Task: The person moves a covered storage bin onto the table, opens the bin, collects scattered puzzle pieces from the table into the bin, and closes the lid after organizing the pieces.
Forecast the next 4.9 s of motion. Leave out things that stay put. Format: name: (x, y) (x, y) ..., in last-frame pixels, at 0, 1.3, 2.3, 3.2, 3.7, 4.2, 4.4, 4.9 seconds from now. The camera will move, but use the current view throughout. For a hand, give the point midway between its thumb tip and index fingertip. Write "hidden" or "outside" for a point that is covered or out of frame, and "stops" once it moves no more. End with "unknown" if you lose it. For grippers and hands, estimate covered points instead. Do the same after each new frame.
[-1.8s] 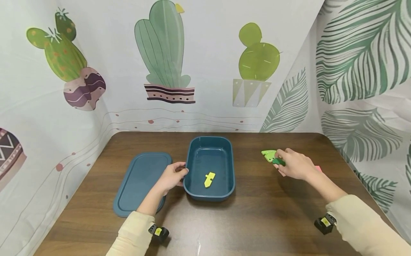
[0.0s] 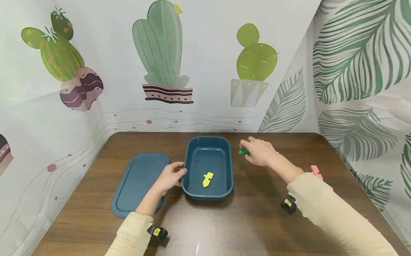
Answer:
dark green puzzle piece: (245, 151) (220, 155) (211, 164) (208, 169) (209, 174) (216, 179) stops
right hand: (246, 153) (221, 156) (214, 165) (209, 171) (207, 169) (204, 166) (204, 166) (210, 163)

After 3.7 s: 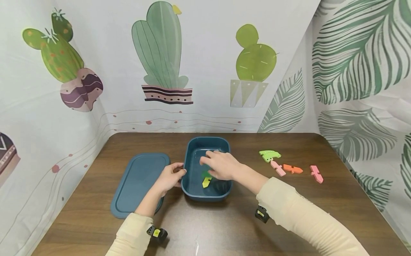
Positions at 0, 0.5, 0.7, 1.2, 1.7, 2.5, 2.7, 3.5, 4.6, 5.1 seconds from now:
right hand: (207, 170) (204, 167) (204, 166) (210, 164) (222, 159) (243, 159) (249, 159) (262, 163) (274, 167) (275, 166)

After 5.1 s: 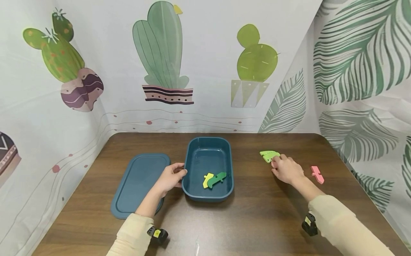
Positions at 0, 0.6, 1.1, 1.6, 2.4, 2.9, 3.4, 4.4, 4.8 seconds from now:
light pink puzzle piece: (274, 165) (273, 166) (272, 165) (271, 166) (272, 162) (270, 158) (266, 155) (251, 151) (244, 150)
right hand: (276, 166) (277, 167) (276, 166) (276, 167) (275, 163) (273, 160) (268, 156) (253, 152) (247, 152)

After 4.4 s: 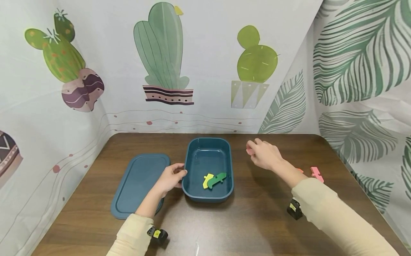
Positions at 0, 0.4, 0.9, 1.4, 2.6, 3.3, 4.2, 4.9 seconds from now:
light pink puzzle piece: (250, 151) (243, 151) (234, 151) (228, 152) (213, 158) (209, 162) (208, 167) (208, 167)
right hand: (253, 152) (247, 152) (236, 151) (230, 153) (214, 160) (210, 164) stops

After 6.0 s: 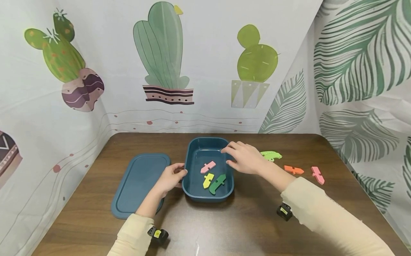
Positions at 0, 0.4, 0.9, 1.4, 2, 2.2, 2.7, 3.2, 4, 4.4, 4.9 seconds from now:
light green puzzle piece: (271, 156) (271, 156) (271, 156) (271, 156) (271, 156) (271, 156) (271, 156) (271, 156) (265, 155) stops
right hand: (226, 158) (235, 158) (244, 160) (250, 161) (258, 158) (259, 157) (262, 156) (263, 155) (265, 156) stops

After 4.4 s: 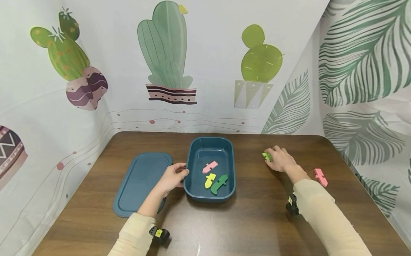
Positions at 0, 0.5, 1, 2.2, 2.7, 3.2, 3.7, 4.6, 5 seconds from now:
light green puzzle piece: (268, 156) (268, 156) (269, 157) (264, 155) (261, 154) (256, 154) (250, 154) (234, 158) (227, 160)
right hand: (268, 156) (269, 157) (269, 156) (261, 155) (258, 154) (253, 153) (246, 153) (231, 157) (225, 159)

